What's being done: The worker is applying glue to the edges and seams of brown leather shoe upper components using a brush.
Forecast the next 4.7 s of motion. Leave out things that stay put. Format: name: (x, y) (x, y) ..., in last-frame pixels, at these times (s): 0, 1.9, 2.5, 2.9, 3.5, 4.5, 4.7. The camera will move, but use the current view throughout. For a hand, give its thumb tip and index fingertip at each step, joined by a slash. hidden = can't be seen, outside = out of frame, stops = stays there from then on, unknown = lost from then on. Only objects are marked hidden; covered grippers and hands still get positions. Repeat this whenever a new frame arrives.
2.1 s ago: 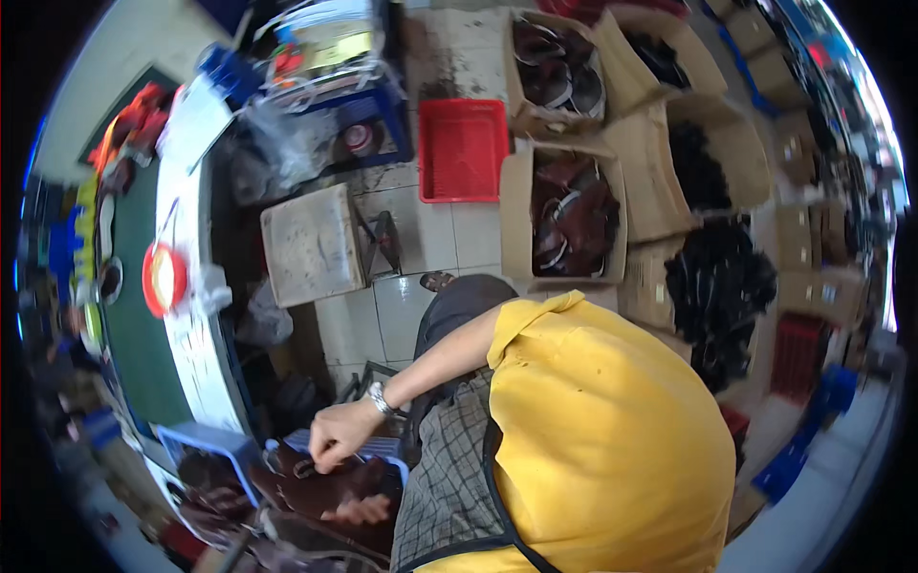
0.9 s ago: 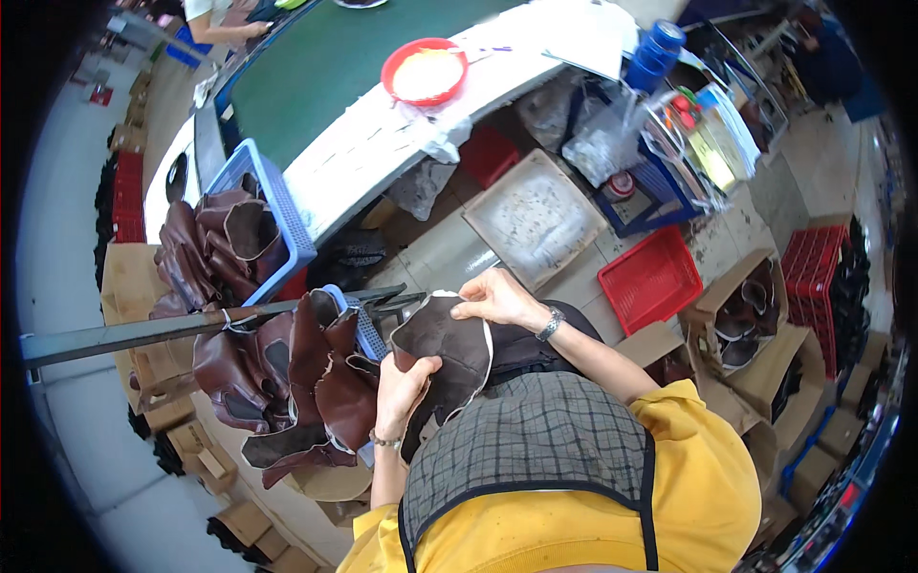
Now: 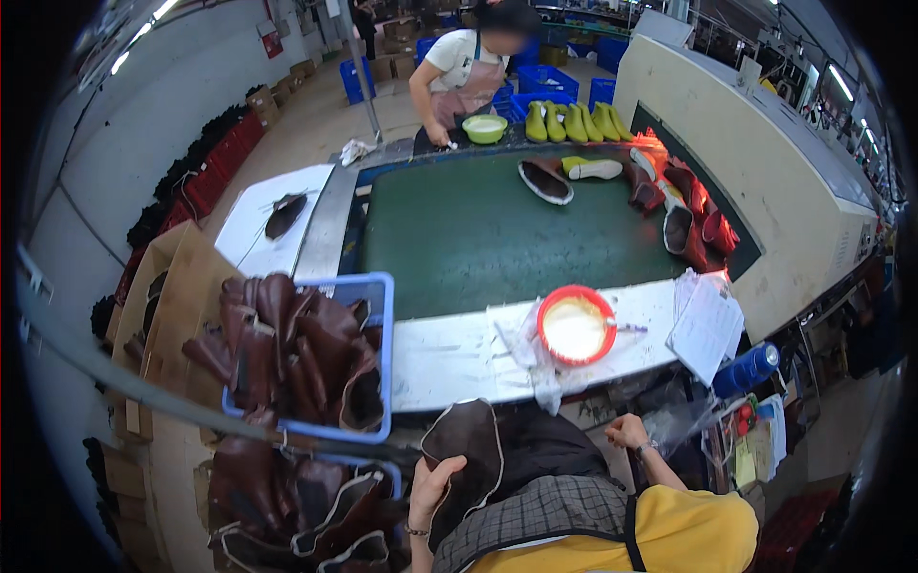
brown leather boot upper: (462, 456) (456, 411) (527, 427) (542, 412) (553, 395) (480, 354) (483, 356)
white and purple toothbrush: (620, 327) (620, 327) (612, 316) (589, 324) (601, 324) (594, 327) (605, 324)
left hand: (464, 462)/(464, 439) (450, 375)/(453, 371) (521, 418)/(512, 401) (536, 401)/(528, 384) (556, 378)/(551, 365) (490, 341)/(453, 312) (498, 397)/(459, 339)
right hand: (606, 429)/(609, 436) (655, 492)/(658, 488) (627, 324)/(624, 317) (595, 323)/(595, 320) (613, 324)/(610, 315) (602, 324)/(602, 322) (613, 324)/(613, 320)

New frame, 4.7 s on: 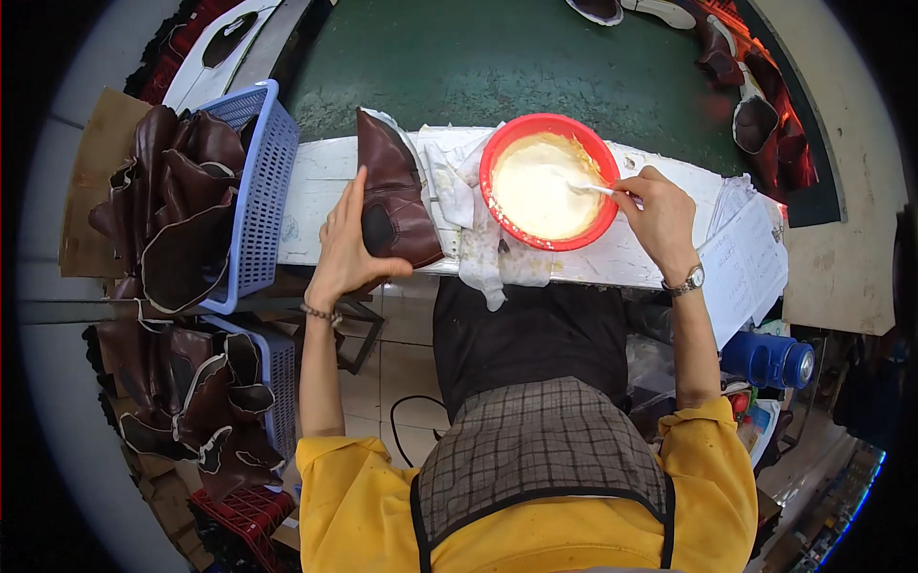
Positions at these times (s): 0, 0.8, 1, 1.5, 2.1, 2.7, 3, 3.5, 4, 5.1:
brown leather boot upper: (393, 198) (470, 193) (492, 222) (473, 174) (472, 161) (429, 137) (370, 182) (426, 223) (451, 211) (501, 253)
white and purple toothbrush: (602, 191) (565, 187) (585, 118) (576, 195) (573, 164) (538, 230) (575, 189) (554, 174) (590, 160) (487, 143)
left hand: (409, 264)/(359, 168) (441, 284)/(447, 223) (453, 306)/(460, 258) (456, 250)/(436, 182) (462, 242)/(438, 173) (418, 199)/(383, 138) (358, 264)/(341, 205) (368, 276)/(380, 240) (370, 275)/(383, 178) (417, 304)/(473, 255)
right hand: (615, 196)/(617, 189) (591, 190)/(592, 183) (612, 128)/(613, 119) (598, 198)/(601, 181) (597, 178)/(599, 167) (569, 237)/(567, 222) (591, 187)/(599, 186) (604, 169)/(601, 150) (630, 155)/(628, 138) (531, 126)/(518, 112)

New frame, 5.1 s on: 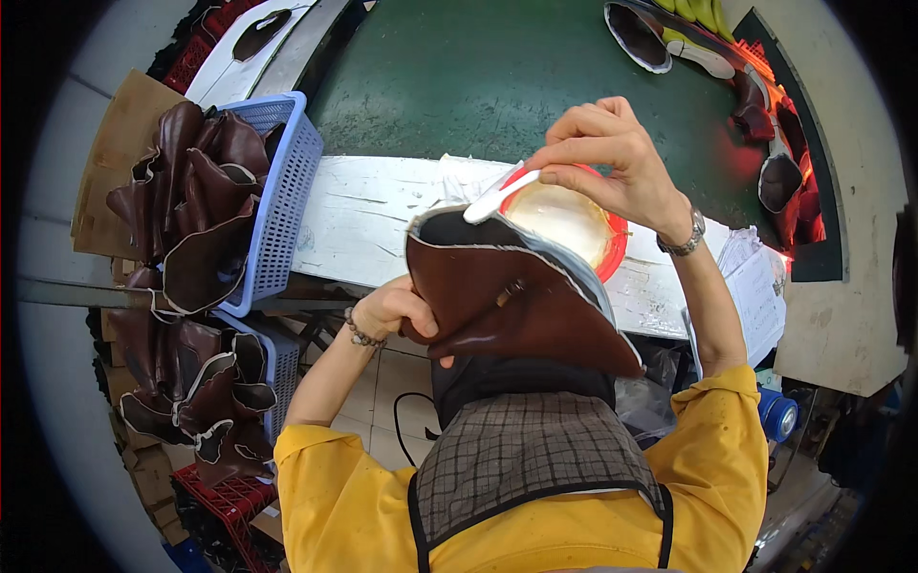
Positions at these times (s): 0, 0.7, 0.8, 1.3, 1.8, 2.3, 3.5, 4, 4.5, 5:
brown leather boot upper: (509, 294) (494, 115) (492, 106) (419, 110) (467, 27) (458, 30) stops
brown leather boot upper: hidden hidden hidden hidden hidden (111, 349) (128, 344) (136, 317) (69, 380) (381, 241)
white and purple toothbrush: (509, 188) (671, 199) (663, 202) (647, 205) (660, 213) (663, 194) (662, 189) (659, 189) (667, 193) (597, 215)
left hand: (426, 333)/(483, 291) (453, 159)/(493, 150) (463, 142)/(499, 132) (435, 146)/(431, 120) (445, 50)/(437, 16) (280, 125)/(262, 82) (140, 335)/(116, 330) (149, 336)/(119, 326) (76, 416)/(67, 433) (354, 217)/(365, 192)
right hand: (552, 181)/(542, 168) (668, 211)/(665, 207) (658, 219)/(655, 215) (645, 223)/(644, 217) (657, 227)/(655, 223) (660, 212)/(658, 210) (662, 206)/(660, 202) (658, 208)/(657, 202) (663, 213)/(661, 209) (616, 224)/(614, 215)

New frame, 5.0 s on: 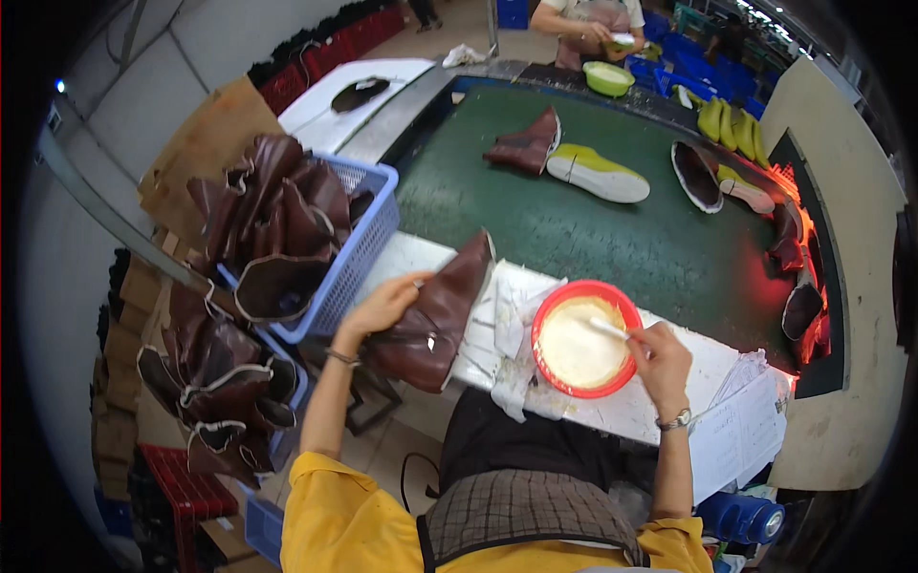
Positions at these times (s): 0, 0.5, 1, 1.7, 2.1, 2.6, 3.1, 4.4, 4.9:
brown leather boot upper: (438, 318) (451, 301) (498, 381) (496, 383) (477, 319) (463, 303) (494, 304) (552, 268) (488, 340)
white and purple toothbrush: (620, 334) (645, 348) (599, 331) (591, 326) (618, 333) (637, 355) (607, 340) (580, 373) (626, 345)
left hand: (416, 292)/(430, 274) (449, 275)/(446, 246) (525, 360)/(524, 352) (529, 372)/(523, 363) (485, 280)/(472, 241) (438, 369)/(450, 290) (451, 352)/(469, 313) (518, 306)/(523, 273) (431, 336)/(438, 329)
right hand: (634, 343)/(634, 335) (655, 362)/(659, 354) (623, 335)/(625, 321) (618, 326)/(617, 313) (633, 337)/(637, 338) (651, 365)/(655, 362) (620, 352)/(624, 343) (597, 387)/(601, 375) (639, 355)/(645, 353)

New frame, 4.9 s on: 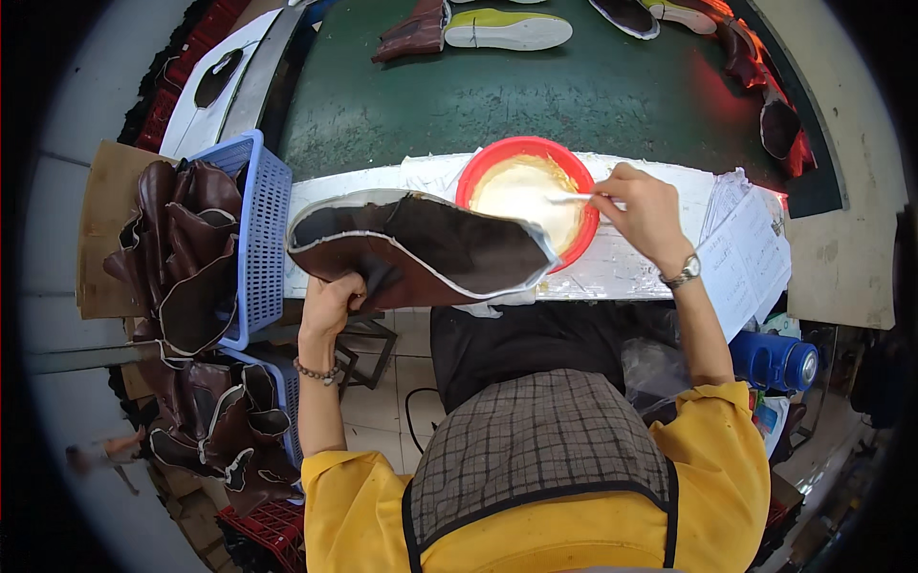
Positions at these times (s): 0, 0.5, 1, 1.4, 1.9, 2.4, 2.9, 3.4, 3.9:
brown leather boot upper: (409, 254) (435, 248) (474, 264) (513, 292) (444, 235) (420, 90) (462, 94) stops
brown leather boot upper: hidden hidden hidden hidden hidden hidden hidden (114, 204) (344, 196)
white and purple toothbrush: (577, 196) (553, 206) (554, 198) (491, 185) (565, 198) (643, 164) (640, 174) (634, 170) (614, 201)
left hand: (357, 275)/(359, 264) (367, 273)/(375, 253) (404, 281)/(421, 258) (448, 305)/(470, 286) (386, 278)/(398, 247) (402, 127)/(425, 121) (195, 139)/(172, 120) (98, 231)/(89, 210) (346, 251)/(353, 221)
right hand: (597, 203)/(603, 199) (586, 205)/(582, 187) (584, 200)/(580, 188) (529, 179)/(520, 164) (584, 199)/(582, 186) (642, 183)/(638, 176) (641, 192)/(638, 189) (630, 188)/(631, 182) (625, 205)/(623, 188)

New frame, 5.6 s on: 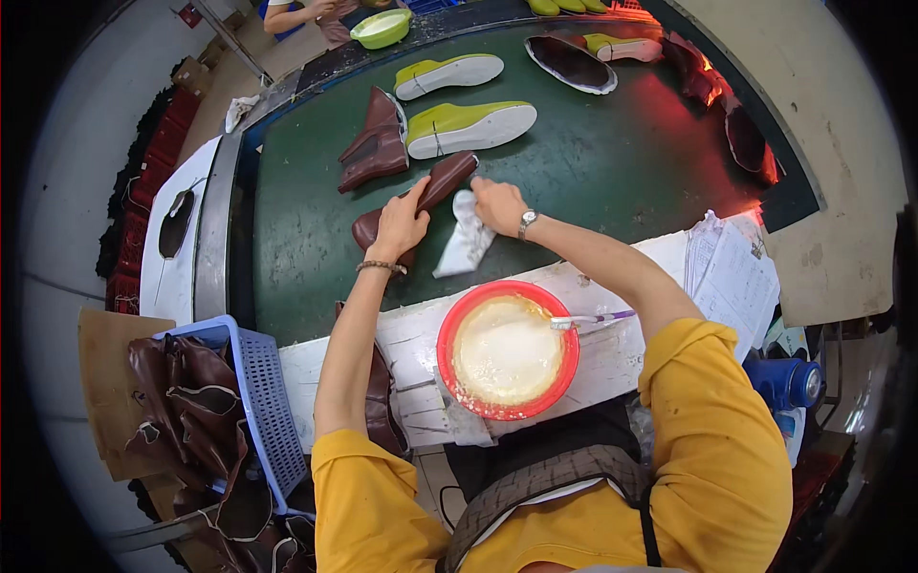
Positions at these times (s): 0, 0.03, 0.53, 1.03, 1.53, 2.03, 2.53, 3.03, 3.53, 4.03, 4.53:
brown leather boot upper: (419, 203) (419, 202) (424, 216) (432, 266) stops
brown leather boot upper: (379, 394) (379, 394) (379, 394) (379, 394) (352, 391) (396, 466) (464, 473) (450, 480) (387, 418) (383, 405) (437, 397)
white and purple toothbrush: (592, 318) (592, 318) (592, 318) (592, 318) (601, 294) (549, 329) (554, 351) (520, 403) (549, 333) (565, 326) (528, 376)
white rag: (465, 236) (460, 231) (519, 172) (608, 319) (590, 353) stops
left hand: (424, 215)/(427, 178) (422, 214)/(425, 177) (439, 223)/(456, 184) (355, 294)/(332, 269) (373, 349)/(320, 314) (373, 393)/(364, 360) (473, 420)/(473, 401) (430, 399)/(424, 370) (396, 384)/(321, 337) (388, 437)/(368, 399) (431, 439)/(419, 419)
right hand: (476, 209)/(476, 197) (476, 199)/(477, 187) (529, 149)/(535, 157) (660, 297)/(655, 288) (607, 306)/(601, 293) (574, 319)/(572, 308) (571, 337)/(567, 323) (542, 388)/(536, 378) (572, 325)/(572, 316) (589, 326)/(590, 315) (549, 368)/(547, 357)

